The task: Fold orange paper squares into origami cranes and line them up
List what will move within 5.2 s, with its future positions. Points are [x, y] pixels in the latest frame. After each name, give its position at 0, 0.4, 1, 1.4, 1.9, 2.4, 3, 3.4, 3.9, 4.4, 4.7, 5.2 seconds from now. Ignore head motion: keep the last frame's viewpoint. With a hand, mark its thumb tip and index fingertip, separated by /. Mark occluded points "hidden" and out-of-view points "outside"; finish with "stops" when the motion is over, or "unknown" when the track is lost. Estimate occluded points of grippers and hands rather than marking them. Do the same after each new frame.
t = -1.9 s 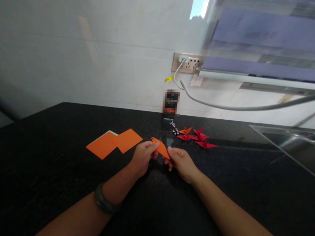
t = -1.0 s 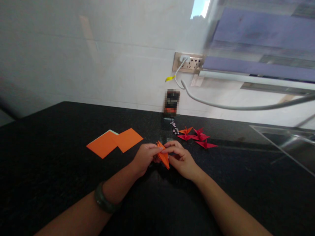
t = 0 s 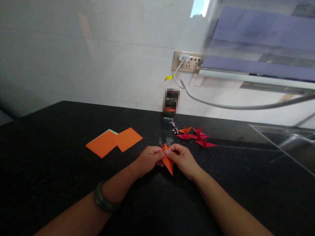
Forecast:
orange origami crane: [168, 161] [170, 160] [166, 155] [167, 155] [165, 152] [165, 152] [167, 152] [163, 147] [162, 153] [163, 149] stops
left hand: [167, 153]/[166, 160] [170, 156]/[167, 160] [166, 151]/[164, 157] [166, 151]/[165, 158] [162, 148]/[162, 155] [163, 149]/[162, 157] [164, 148]/[162, 152] [167, 147]/[168, 153] [162, 144]/[164, 149] [166, 148]/[164, 157] stops
right hand: [165, 151]/[168, 155] [165, 151]/[169, 151] [166, 148]/[167, 154] [169, 145]/[167, 149] [166, 150]/[168, 151] [166, 148]/[167, 147] [169, 148]/[170, 155] [166, 155]/[161, 154] [168, 156]/[159, 151] [165, 153]/[163, 158] [165, 152]/[166, 153] [162, 154]/[164, 148]

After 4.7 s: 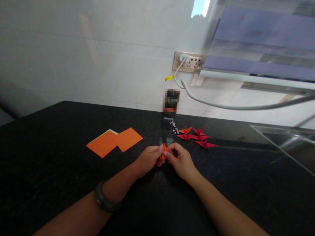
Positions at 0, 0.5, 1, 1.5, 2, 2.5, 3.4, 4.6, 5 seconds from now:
left hand: [165, 145]/[166, 157] [166, 147]/[164, 158] [166, 149]/[164, 150] [168, 150]/[165, 153] [165, 146]/[165, 150] [161, 143]/[163, 151] [162, 144]/[163, 152] [163, 152]/[168, 152] [162, 152]/[168, 152]
right hand: [165, 152]/[166, 154] [162, 154]/[165, 149] [164, 153]/[166, 156] [165, 150]/[168, 153] [165, 150]/[167, 157] [162, 154]/[162, 154] [165, 152]/[164, 154] [170, 153]/[167, 144] [170, 153]/[165, 145]

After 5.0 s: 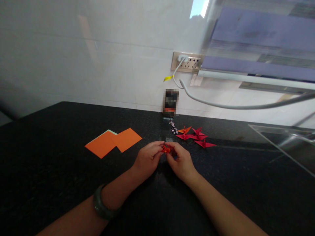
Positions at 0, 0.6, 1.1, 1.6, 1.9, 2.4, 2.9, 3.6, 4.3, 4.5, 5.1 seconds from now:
left hand: [161, 152]/[167, 152] [161, 151]/[166, 152] [163, 151]/[163, 151] [167, 150]/[167, 150] [165, 148]/[159, 153] [169, 153]/[166, 151] [165, 153]/[163, 156] [166, 153]/[164, 151] [164, 151]/[166, 148] [164, 150]/[165, 149] [164, 148]/[163, 150]
right hand: [169, 153]/[164, 145] [169, 152]/[164, 146] [167, 151]/[162, 149] [167, 150]/[163, 156] [164, 152]/[162, 158] [166, 149]/[166, 158] [167, 151]/[167, 149] [166, 152]/[166, 149] [166, 154]/[162, 155] [167, 154]/[162, 154] [164, 152]/[165, 153]

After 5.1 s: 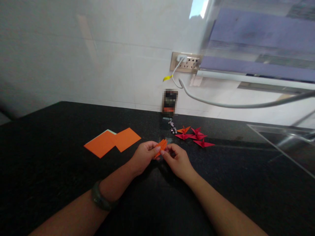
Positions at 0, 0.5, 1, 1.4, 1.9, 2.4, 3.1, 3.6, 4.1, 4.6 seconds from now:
orange origami crane: [161, 147] [163, 148] [164, 152] [166, 154] [163, 149] stops
left hand: [163, 147]/[162, 150] [165, 148]/[164, 154] [167, 154]/[164, 149] [169, 156]/[170, 151] [163, 153]/[164, 154] [162, 153]/[163, 152] [160, 153]/[162, 153] [161, 151]/[161, 152] [160, 151]/[161, 152] [163, 151]/[158, 146]
right hand: [163, 151]/[164, 153] [169, 143]/[166, 151] [167, 146]/[166, 150] [167, 149]/[168, 152] [168, 152]/[164, 145] [170, 153]/[164, 144] [168, 152]/[163, 143] [165, 155]/[163, 144] [167, 154]/[162, 147] [165, 154]/[161, 145]

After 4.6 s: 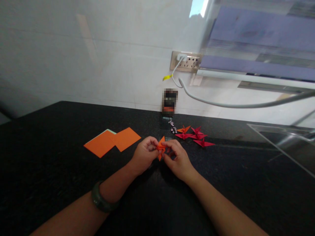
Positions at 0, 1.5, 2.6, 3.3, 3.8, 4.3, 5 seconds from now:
left hand: [163, 151]/[158, 146] [166, 152]/[164, 147] [165, 148]/[166, 156] [167, 152]/[166, 154] [164, 149]/[164, 152] [163, 147]/[161, 150] [165, 149]/[162, 156]
right hand: [165, 153]/[161, 145] [165, 151]/[163, 154] [167, 147]/[165, 148] [166, 152]/[165, 152] [167, 151]/[163, 152] [166, 147]/[167, 152] [169, 143]/[171, 152]

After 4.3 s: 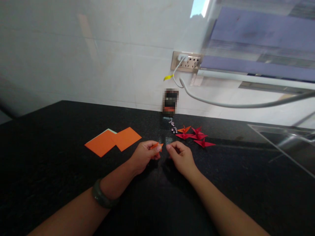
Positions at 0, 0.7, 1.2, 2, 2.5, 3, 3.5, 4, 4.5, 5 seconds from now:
orange origami crane: [158, 147] [166, 150] [167, 149] [174, 150] [189, 143] [187, 144] [191, 144] stops
orange paper square: [127, 138] [127, 138] [127, 138] [127, 138] [127, 138] [127, 138] [137, 153] [141, 172] [148, 162] [163, 144]
left hand: [163, 147]/[161, 150] [165, 148]/[162, 155] [163, 148]/[161, 153] [167, 148]/[166, 151] [183, 141]/[183, 141] [165, 148]/[163, 148] [149, 175]/[145, 155] [144, 189]/[148, 174] [144, 165]/[144, 172] [137, 131]/[137, 133]
right hand: [167, 146]/[167, 151] [170, 143]/[171, 151] [173, 143]/[176, 150] [181, 144]/[185, 150] [198, 140]/[196, 144] [196, 140]/[196, 146] [174, 146]/[178, 154] [151, 183]/[149, 180] [151, 174]/[153, 160] [176, 149]/[167, 144]

